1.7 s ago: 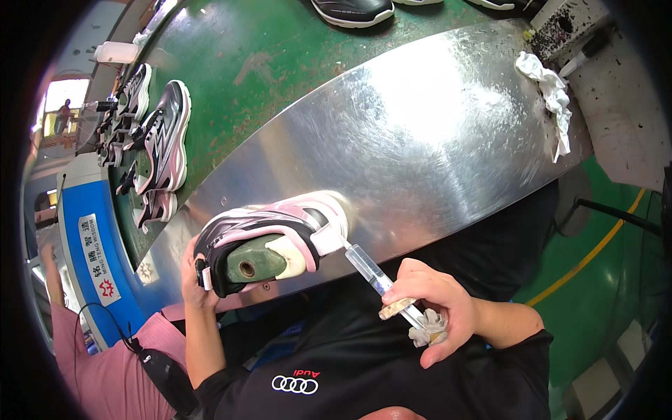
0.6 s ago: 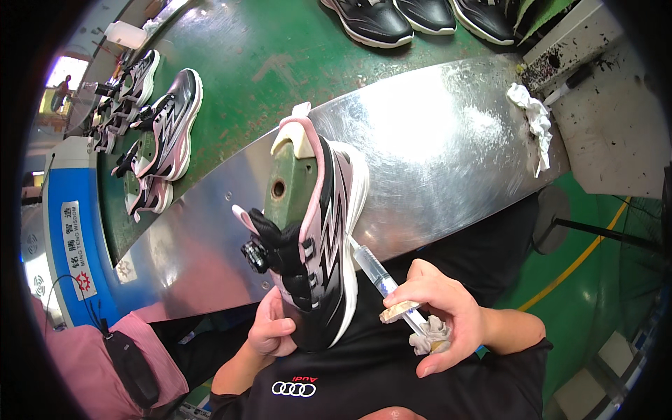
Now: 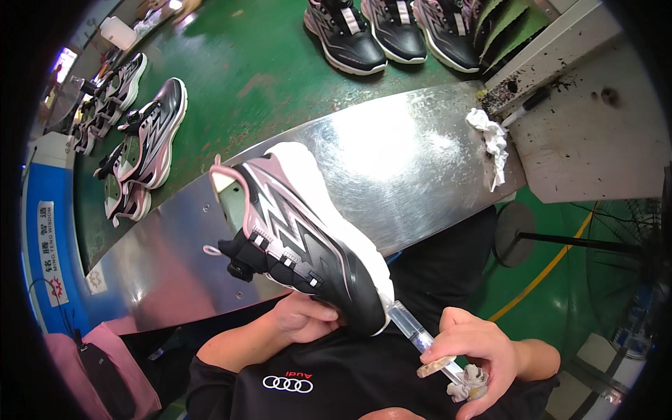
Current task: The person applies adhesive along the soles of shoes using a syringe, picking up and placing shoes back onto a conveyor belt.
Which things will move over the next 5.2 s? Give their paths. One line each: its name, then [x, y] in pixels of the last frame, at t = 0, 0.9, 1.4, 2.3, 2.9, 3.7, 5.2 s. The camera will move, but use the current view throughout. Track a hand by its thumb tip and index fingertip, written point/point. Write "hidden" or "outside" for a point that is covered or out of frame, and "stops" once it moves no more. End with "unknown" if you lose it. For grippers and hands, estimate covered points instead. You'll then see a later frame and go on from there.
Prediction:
clear adhesive syringe: [422, 340] [455, 334] [437, 326] [419, 317] [440, 248] [455, 187] [384, 250]
black and pink sneaker: [307, 239] [330, 222] [333, 214] [325, 207] [244, 231] [248, 225] [253, 226]
left hand: [330, 314]/[352, 284] [374, 277]/[393, 244] [383, 262]/[401, 238] [375, 251]/[403, 231] [178, 274]/[186, 241] [165, 184]/[182, 168] [168, 192]/[188, 172]
right hand: outside/[424, 363] [443, 419]/[450, 360] [413, 389]/[423, 351] [395, 363]/[403, 337] [409, 305]/[434, 245] [438, 251]/[454, 186] [495, 275]/[395, 246]

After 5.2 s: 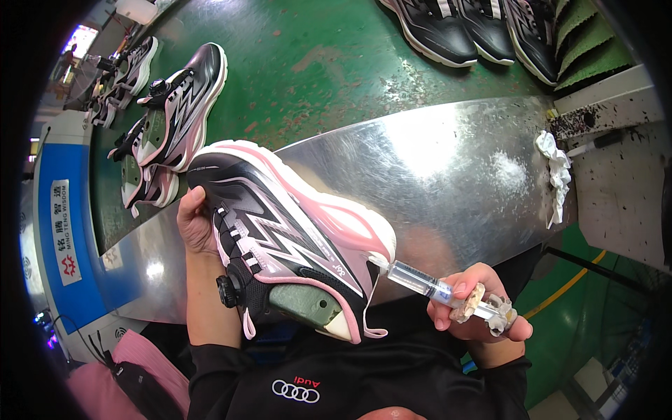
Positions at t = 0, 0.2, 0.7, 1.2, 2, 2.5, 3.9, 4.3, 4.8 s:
clear adhesive syringe: [441, 292] [439, 288] [441, 291] [577, 260] [496, 206] [489, 207] [508, 237] [506, 252] [422, 374]
black and pink sneaker: [292, 237] [293, 237] [294, 238] [286, 230] [349, 90] [392, 18] stops
black and pink sneaker: [186, 107] [186, 107] [186, 107] [186, 107] [186, 107] [186, 107] [293, 187] [291, 242] [298, 291]
left hand: [193, 187]/[217, 164] [194, 187]/[219, 159] [195, 186]/[222, 158] [199, 189]/[219, 156] [299, 158]/[324, 140] [181, 185]/[169, 173] [250, 130]/[252, 149] [231, 199]/[231, 132] [268, 294]/[245, 191]
right hand: [540, 336]/[454, 291] [539, 333]/[451, 287] [525, 343]/[452, 290] [584, 353]/[591, 266] [460, 263]/[490, 209] [450, 264]/[486, 213] [492, 272]/[512, 213] [509, 330]/[511, 234] unknown

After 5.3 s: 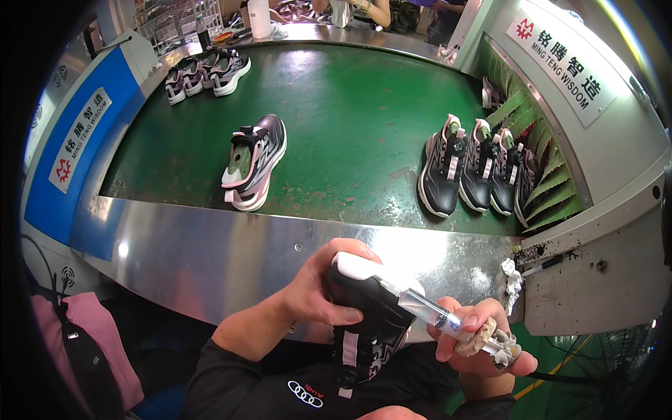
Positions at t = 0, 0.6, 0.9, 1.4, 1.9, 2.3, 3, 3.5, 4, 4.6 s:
clear adhesive syringe: [449, 323] [444, 325] [446, 323] [442, 323] [439, 320] [431, 321] [423, 342] [420, 359] [421, 364] [416, 354]
black and pink sneaker: [370, 317] [366, 313] [364, 310] [364, 302] [367, 288] [376, 278] [375, 274] [369, 277] [361, 282] [320, 290]
left hand: [359, 321]/[366, 253] [354, 317]/[364, 254] [352, 313]/[359, 247] [343, 301]/[345, 234] [327, 272]/[342, 226] [332, 252]/[355, 219] [313, 225]/[343, 210] [308, 215]/[336, 207] [307, 209]/[331, 203] [254, 225]/[270, 220]
right hand: [540, 365]/[468, 327] [526, 386]/[459, 332] [522, 384]/[461, 329] [510, 388]/[456, 330] [496, 377]/[447, 328] [479, 380]/[435, 326] [463, 396]/[425, 347] [461, 411]/[426, 367] [456, 413]/[425, 370] [438, 407]/[418, 361]

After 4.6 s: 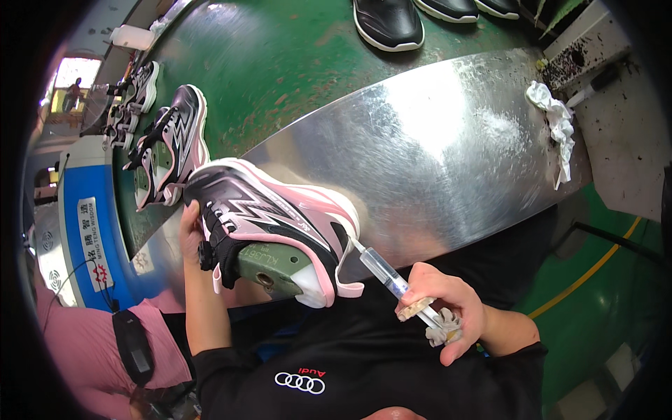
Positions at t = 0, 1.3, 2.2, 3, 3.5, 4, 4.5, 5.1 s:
clear adhesive syringe: [400, 288] [373, 293] [414, 370] [468, 366] [453, 351] [439, 338] stops
black and pink sneaker: [273, 229] [284, 260] [289, 266] [331, 249] [330, 239] [314, 226] [306, 226] [316, 222]
left hand: [194, 202]/[211, 184] [247, 319]/[260, 276] [323, 326]/[354, 288] [394, 286]/[411, 258] [403, 272]/[413, 240] [391, 269]/[423, 237] [385, 269]/[421, 235] [392, 261]/[430, 235]
right hand: [441, 369]/[403, 299] [390, 376]/[370, 307] outside/[411, 396] outside/[451, 399] [414, 408]/[428, 381] [404, 375]/[414, 361] [403, 367]/[411, 358] [405, 367]/[415, 354]

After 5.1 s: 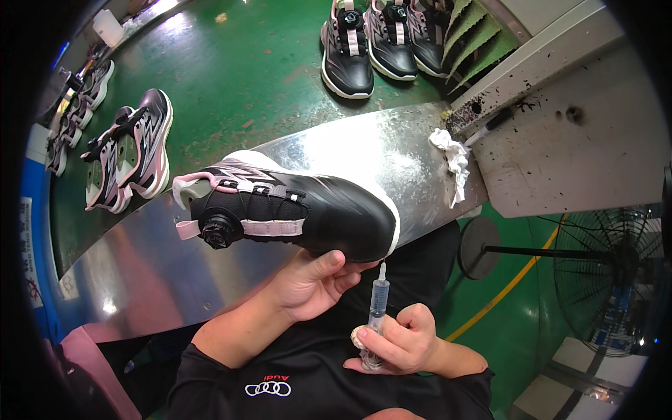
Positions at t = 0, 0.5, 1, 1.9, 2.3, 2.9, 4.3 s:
clear adhesive syringe: [376, 317] [440, 274] [405, 236] [427, 187] [413, 195] [420, 198] [375, 238]
black and pink sneaker: [288, 210] [268, 236] [265, 87] [300, 51] stops
black and pink sneaker: [146, 144] [146, 144] [146, 144] [149, 139] [148, 163] [195, 222] [261, 236]
left hand: [332, 252]/[357, 234] [300, 300]/[320, 264] [261, 139]/[272, 128] [152, 166]/[127, 150] [124, 195]/[124, 186] [135, 211]/[133, 178] [242, 236]/[225, 168]
right hand: [353, 357]/[362, 333] [399, 338]/[433, 282] [412, 288]/[400, 241] [437, 212]/[437, 213] [424, 221]/[422, 217] [425, 215]/[419, 213] [531, 301]/[396, 243]

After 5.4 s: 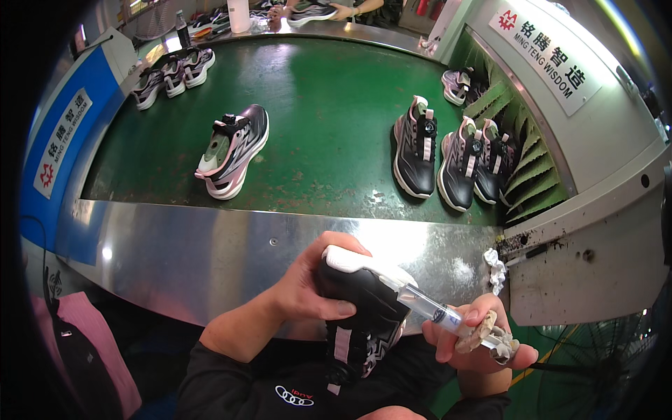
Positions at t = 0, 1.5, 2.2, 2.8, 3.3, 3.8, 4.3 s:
clear adhesive syringe: [446, 318] [417, 328] [412, 352] [410, 357] [409, 361] [401, 355] [390, 345]
black and pink sneaker: [362, 313] [340, 276] [335, 277] [329, 280] [324, 280] [295, 285] [269, 287]
left hand: [351, 314]/[359, 248] [312, 231]/[336, 207] [294, 210]/[326, 206] [290, 204]/[320, 202] [292, 200]/[314, 197] [255, 211]/[277, 214] [208, 257]/[222, 247]
right hand: [544, 357]/[468, 320] [468, 379]/[424, 331] [457, 403]/[419, 357] unknown

